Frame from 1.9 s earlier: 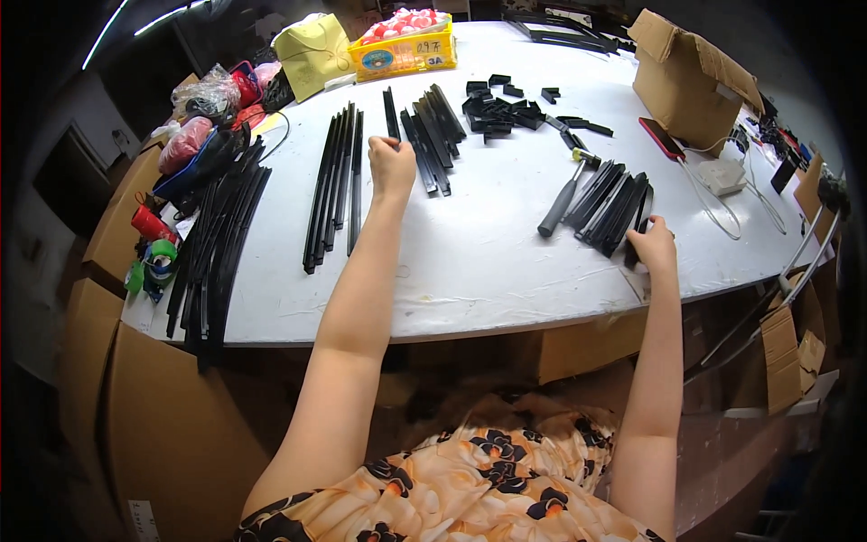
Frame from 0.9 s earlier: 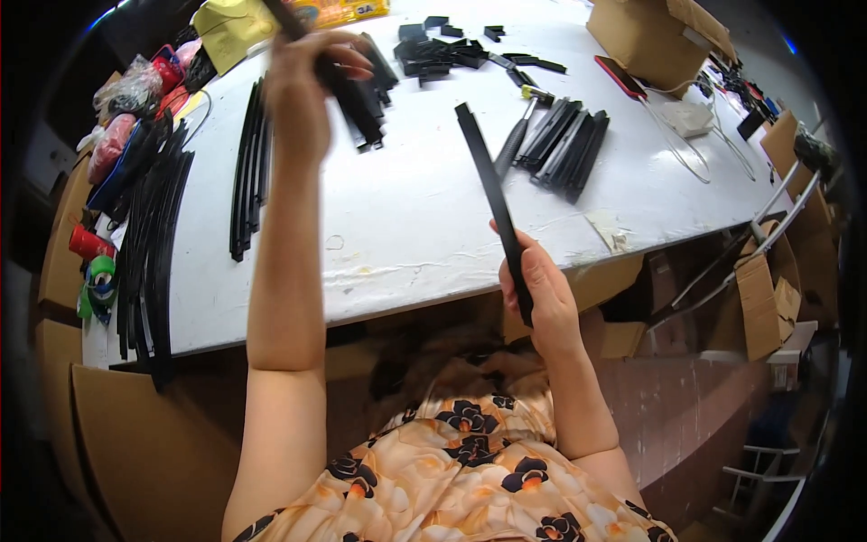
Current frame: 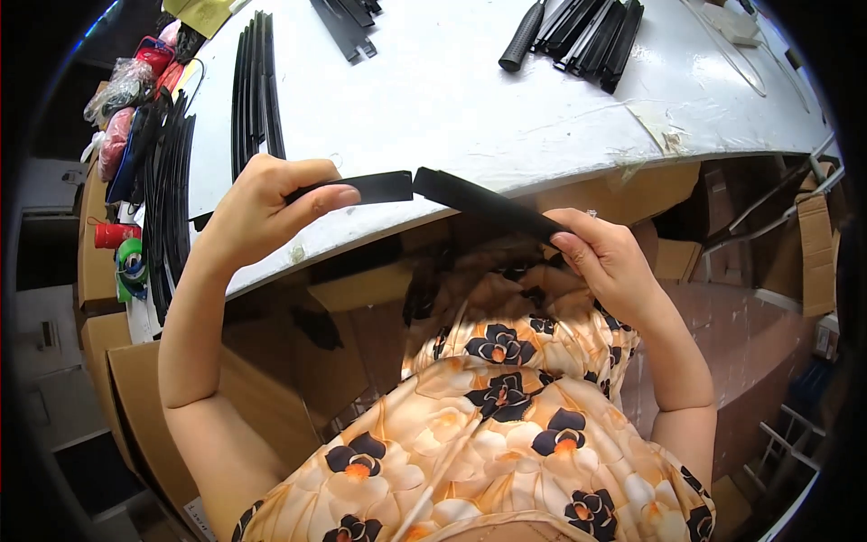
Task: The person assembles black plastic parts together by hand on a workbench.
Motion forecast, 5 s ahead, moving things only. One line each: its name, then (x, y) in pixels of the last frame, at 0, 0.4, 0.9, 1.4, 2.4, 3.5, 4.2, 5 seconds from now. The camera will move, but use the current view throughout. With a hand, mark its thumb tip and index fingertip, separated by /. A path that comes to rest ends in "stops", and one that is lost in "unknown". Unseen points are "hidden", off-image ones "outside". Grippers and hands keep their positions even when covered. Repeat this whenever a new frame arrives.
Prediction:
black plastic strip: (309, 195) (324, 193) (319, 202) (233, 85) hidden hidden hidden hidden
black plastic strip: (501, 213) (522, 220) (529, 249) (436, 195) (141, 263) hidden hidden hidden
black plastic strip: hidden hidden hidden hidden hidden (333, 15) (328, 26) (296, 18)
black plastic strip: hidden hidden hidden hidden hidden (637, 24) (653, 53) (515, 64)
left hand: (348, 191)/(322, 203) (371, 203)/(346, 202) (390, 232)/(365, 213) unknown
right hand: (557, 239)/(545, 220) (576, 246)/(568, 224) (581, 270)/(575, 247) (490, 254)/(464, 236) (397, 125)/(378, 129) (595, 41)/(616, 29) (645, 57)/(655, 77) (555, 129)/(524, 114)

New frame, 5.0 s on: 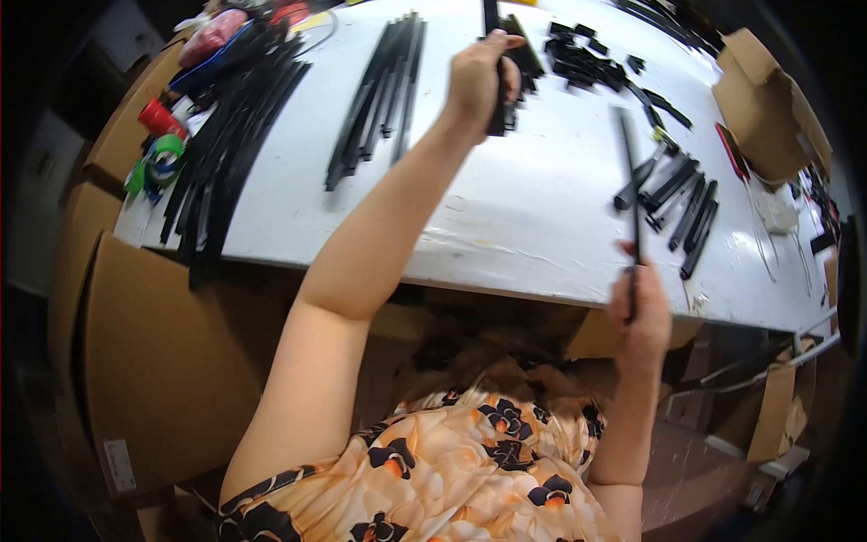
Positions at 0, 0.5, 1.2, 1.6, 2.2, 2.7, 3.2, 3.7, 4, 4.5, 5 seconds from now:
black plastic strip: (494, 61) (478, 74) (470, 73) (484, 78) (484, 75) (472, 71) (472, 70) (492, 69) (479, 59) (173, 35) (86, 84)
black plastic strip: (633, 210) (543, 229) (530, 224) (532, 239) (537, 236) (530, 233) (537, 232) (541, 238) (509, 239) (373, 229) (324, 204)
left hand: (491, 35)/(521, 48) (478, 50)/(495, 61) (463, 50)/(477, 61) (479, 44)/(496, 64) (475, 41)/(491, 62) (462, 39)/(480, 56) (458, 43)/(478, 60) (485, 32)/(507, 65) (487, 5)/(501, 64) outside/(216, 53) unknown
right hand: (640, 270)/(619, 247) (558, 294)/(547, 284) (551, 295)/(542, 276) (553, 301)/(533, 291) (559, 300)/(542, 286) (552, 301)/(540, 282) (555, 299)/(545, 279) (561, 308)/(553, 284) (525, 327)/(519, 296) (541, 210)/(523, 195) (544, 212)/(521, 202)

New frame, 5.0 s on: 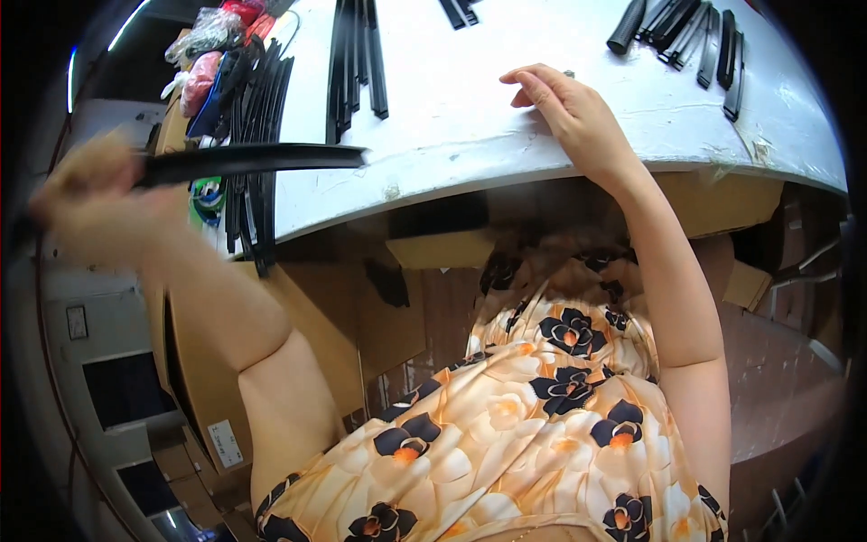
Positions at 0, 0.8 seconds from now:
black plastic strip: (88, 180) (86, 111)
right hand: (529, 83)/(512, 84) (527, 101)/(524, 96)

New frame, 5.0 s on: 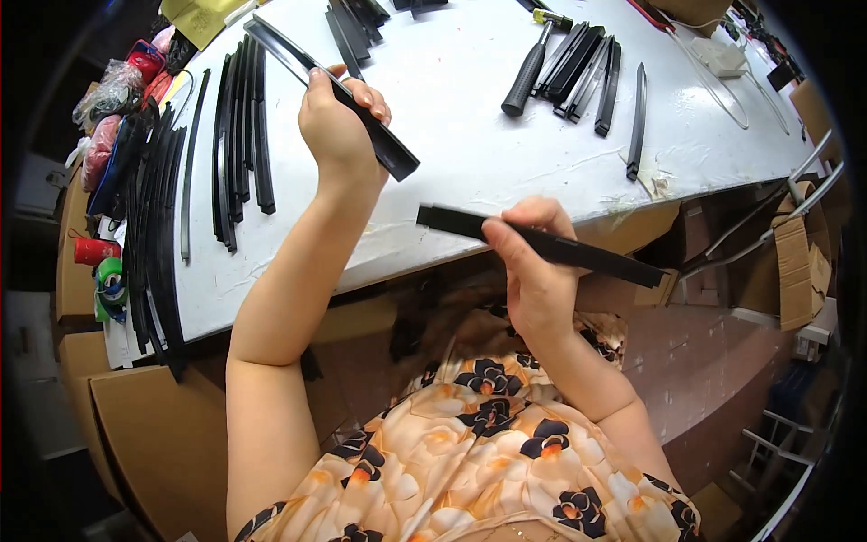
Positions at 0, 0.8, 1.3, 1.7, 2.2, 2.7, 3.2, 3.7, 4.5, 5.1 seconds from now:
black plastic strip: (335, 95) (314, 105) (304, 102) (269, 97) (131, 159) hidden hidden hidden (286, 58) (280, 54)
black plastic strip: (542, 244) (489, 220) (477, 211) (478, 216) (403, 237) (201, 335) (207, 326) (149, 331) (257, 189) (274, 154)
left hand: (316, 72)/(347, 68) (288, 93)/(312, 82) (278, 96)/(303, 80) (256, 91)/(290, 82) (51, 150)/(77, 165) unknown
right hand: (489, 232)/(511, 224) (460, 192)/(461, 176) (470, 177)/(462, 164) (464, 181)/(457, 167) (318, 240)/(294, 185) (380, 427)/(369, 408) (370, 411)/(359, 394) (371, 399)/(365, 384) (375, 382)/(371, 369) (376, 382)/(374, 370)

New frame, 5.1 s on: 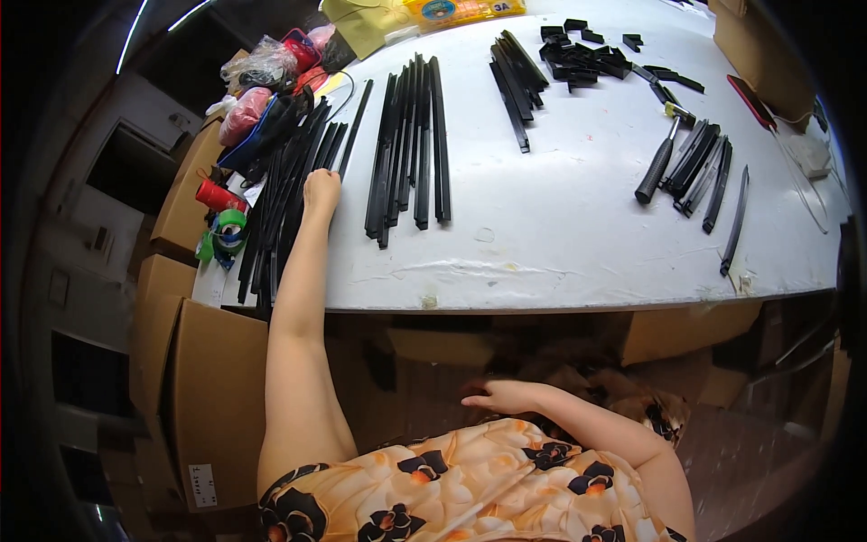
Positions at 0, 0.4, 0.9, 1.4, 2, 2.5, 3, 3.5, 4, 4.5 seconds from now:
black plastic strip: (333, 190) (389, 185) (406, 173) (406, 173) hidden hidden hidden hidden hidden hidden
black plastic strip: (358, 119) (398, 105) (412, 99) (412, 99) hidden hidden hidden hidden hidden hidden
black plastic strip: (511, 108) (511, 108) (511, 108) (534, 100) (485, 101) (481, 143) (508, 118) (483, 208) (479, 214) (486, 223)
black plastic strip: (736, 220) (736, 220) (736, 220) (746, 233) (656, 272) (565, 305) (621, 286) (626, 290) (623, 301) (621, 314)
left hand: (333, 170)/(329, 175) (384, 154)/(386, 148) (511, 138)/(513, 133) (584, 104)/(570, 87) (509, 112)/(496, 110) (478, 121)/(500, 116) (486, 156)/(489, 161) (439, 196)/(398, 194) (439, 198)/(396, 191) (441, 198)/(398, 184)
right hand: (462, 403)/(461, 394) (460, 406)/(461, 396) (704, 199)/(717, 185) (738, 237)/(755, 212) (663, 299)/(638, 271) (578, 354)/(561, 361) (623, 344)/(612, 336) (650, 338)/(643, 320) (649, 344)/(641, 325) (649, 354)/(639, 336)

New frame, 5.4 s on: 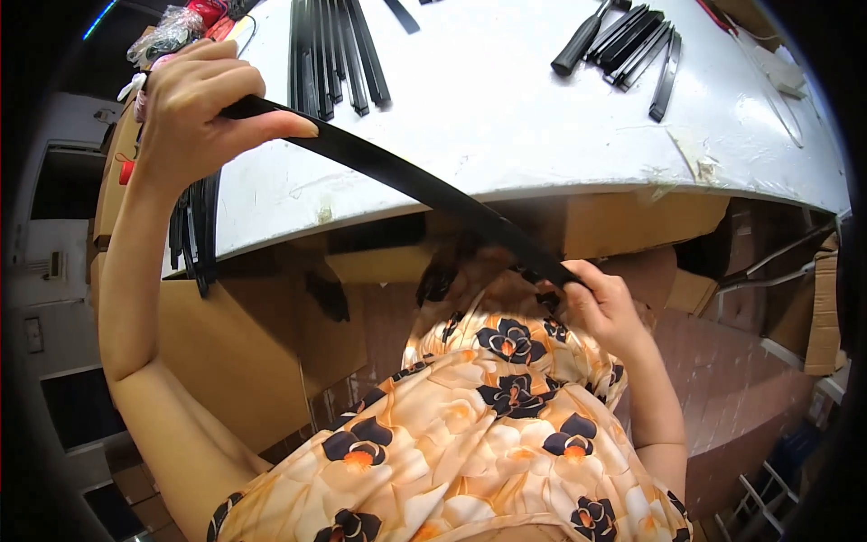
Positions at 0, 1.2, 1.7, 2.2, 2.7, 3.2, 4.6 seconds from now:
black plastic strip: (359, 154) (38, 199) (52, 141) hidden hidden hidden hidden
black plastic strip: (528, 252) (186, 187) (221, 168) hidden hidden hidden hidden
black plastic strip: (400, 12) (400, 12) (400, 12) (400, 12) (400, 12) (388, 1) (301, 147)
black plastic strip: (665, 77) (665, 77) (665, 77) (665, 77) (665, 77) (670, 80) (546, 228)
right hand: (564, 287)/(554, 271) (425, 116)/(408, 118) (414, 117)/(403, 120) (407, 140)/(396, 145) (556, 155)/(551, 143) (659, 88)/(686, 94) (509, 231)/(531, 210)

